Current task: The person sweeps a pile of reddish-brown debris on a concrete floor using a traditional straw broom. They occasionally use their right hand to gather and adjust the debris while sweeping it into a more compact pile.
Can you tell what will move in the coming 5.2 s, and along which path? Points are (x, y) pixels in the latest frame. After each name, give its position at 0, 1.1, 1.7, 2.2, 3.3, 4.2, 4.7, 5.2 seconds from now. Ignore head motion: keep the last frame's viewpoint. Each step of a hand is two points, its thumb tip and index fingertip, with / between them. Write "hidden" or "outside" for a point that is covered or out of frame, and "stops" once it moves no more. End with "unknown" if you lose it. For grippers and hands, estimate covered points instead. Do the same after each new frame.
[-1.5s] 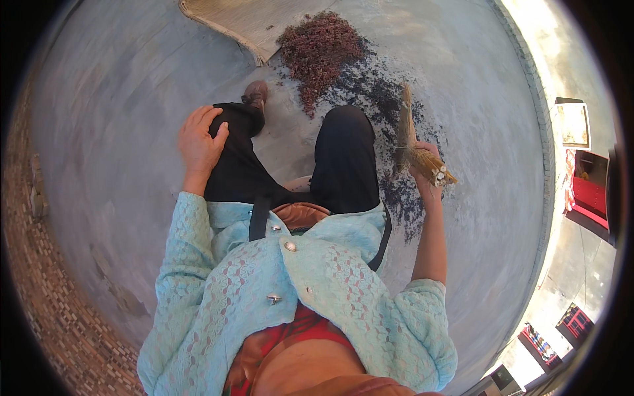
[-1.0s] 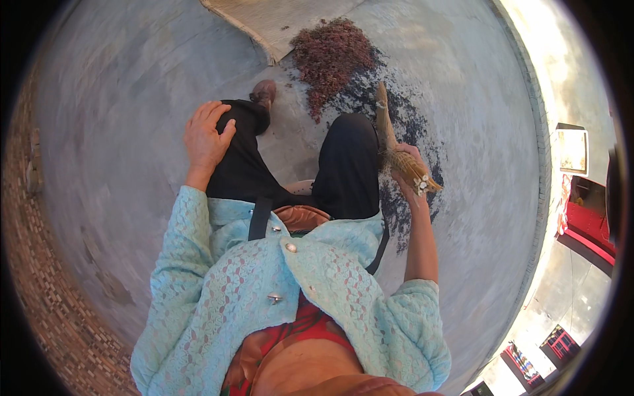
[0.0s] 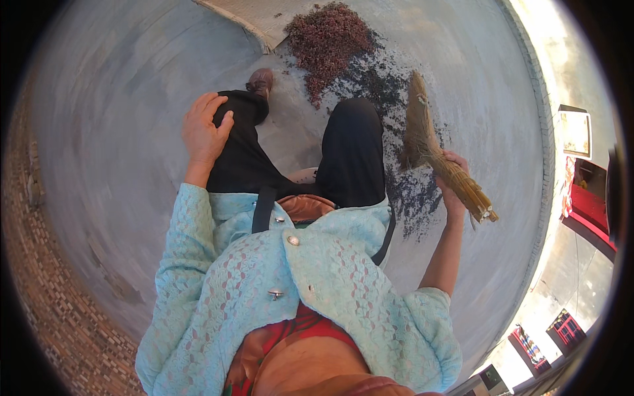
straw hand broom: (433, 153) (414, 155) (451, 224) (444, 222) (430, 238) (434, 259) (437, 248) (416, 260)
scattered black seeds: (391, 114) (409, 117) (417, 137) (416, 138) (411, 144) (420, 142) (423, 146) (418, 147)
right hand: (440, 170)/(448, 155) (401, 163)/(416, 153) (448, 232)/(463, 227) (440, 228)/(454, 223) (425, 239)/(439, 237) (430, 262)/(443, 261) (436, 261)/(453, 256) (412, 263)/(425, 262)

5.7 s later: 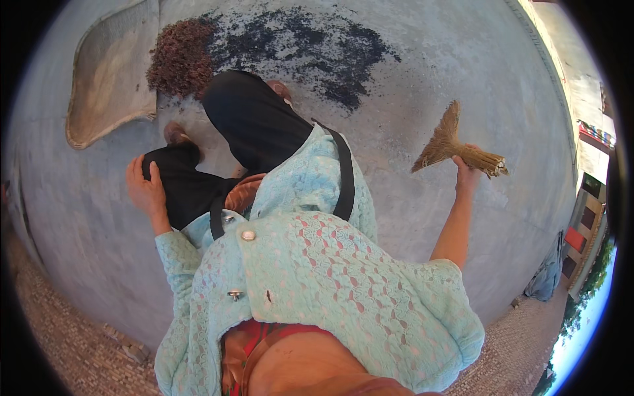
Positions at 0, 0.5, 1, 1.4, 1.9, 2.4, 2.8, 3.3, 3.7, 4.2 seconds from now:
straw hand broom: (453, 148) (403, 119) (413, 136) (389, 137) (409, 136) (442, 116) (441, 93) (389, 92) (418, 73) (371, 80)
scattered black seeds: (302, 51) (302, 52) (304, 49) (304, 49) (304, 49) (304, 49) (304, 49) (298, 47) (302, 46) (287, 49)
right hand: (454, 157)/(468, 145) (402, 134)/(416, 119) (405, 150)/(416, 136) (375, 163)/(378, 147) (411, 147)/(409, 149) (430, 129)/(429, 130) (426, 94)/(426, 97) (377, 133)/(388, 116) (409, 118)/(417, 103) (366, 128)/(374, 109)

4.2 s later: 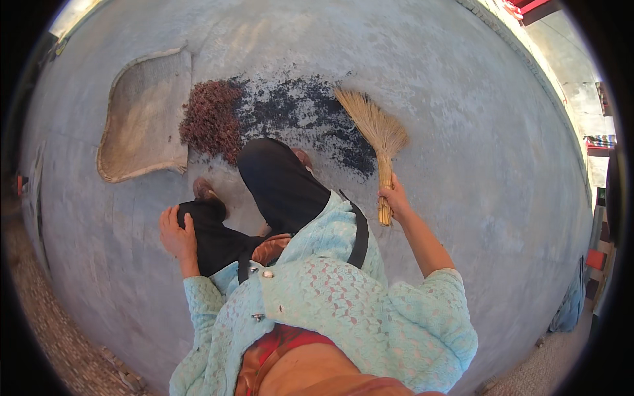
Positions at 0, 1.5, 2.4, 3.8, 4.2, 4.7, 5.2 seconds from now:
straw hand broom: (382, 147) (436, 121) (367, 112) (367, 130) (387, 117) (365, 142) (389, 117)
scattered black seeds: (307, 119) (317, 117) (306, 118) (322, 141) (324, 129) (318, 136) (329, 126)
right hand: (379, 192)/(387, 173) (419, 166)/(432, 156) (381, 165)/(384, 142) (417, 183)/(409, 152) (413, 177)/(417, 151) (393, 200)/(397, 173) (412, 185)/(418, 159)

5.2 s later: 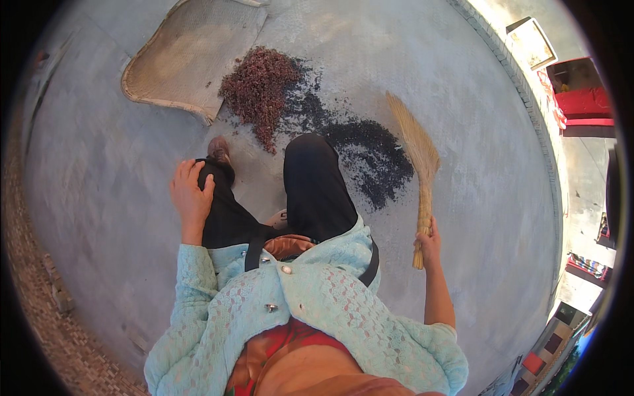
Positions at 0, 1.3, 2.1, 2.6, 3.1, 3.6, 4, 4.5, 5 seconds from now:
straw hand broom: (424, 168) (428, 177) (453, 154) (445, 122) (394, 125) (454, 119) (421, 65) (370, 79) (402, 124)
scattered black seeds: (362, 148) (362, 148) (362, 148) (362, 148) (360, 142) (354, 138) (354, 138) (349, 138) (354, 143)
right hand: (418, 234)/(431, 214) (401, 221)/(417, 209) (424, 202)/(439, 193) (421, 143)/(428, 140) (387, 196)/(403, 177) (429, 138)/(435, 137) (406, 81)/(409, 82) (379, 136)/(387, 117) (403, 196)/(416, 173)

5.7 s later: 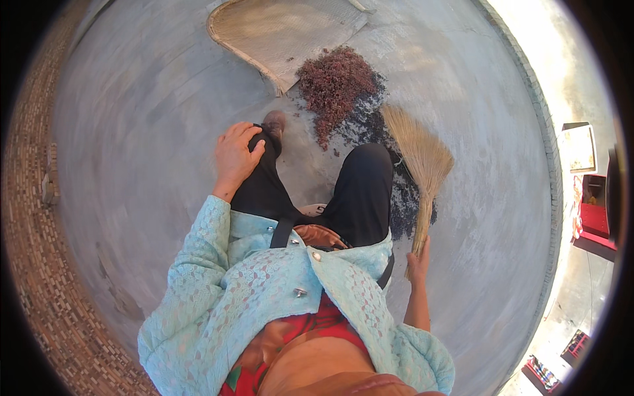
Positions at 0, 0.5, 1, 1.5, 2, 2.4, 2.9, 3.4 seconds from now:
straw hand broom: (427, 178) (412, 181) (421, 184) (461, 152) (421, 118) (382, 105) (374, 32) (194, 5)
scattered black seeds: (398, 178) (415, 210) (342, 164) stops
left hand: (262, 143)/(258, 130) (265, 143)/(262, 131) (266, 142)/(263, 129) (270, 143)/(266, 129) (253, 151)/(248, 139) (242, 158)/(235, 144) (204, 186)/(195, 176) (202, 186)/(193, 177)
right hand: (410, 253)/(430, 233) (402, 257)/(416, 236) (405, 252)/(418, 234) (425, 227)/(439, 210) (397, 182)/(399, 179) (369, 171)/(369, 170) (364, 138)/(370, 130) (262, 47)/(247, 49)

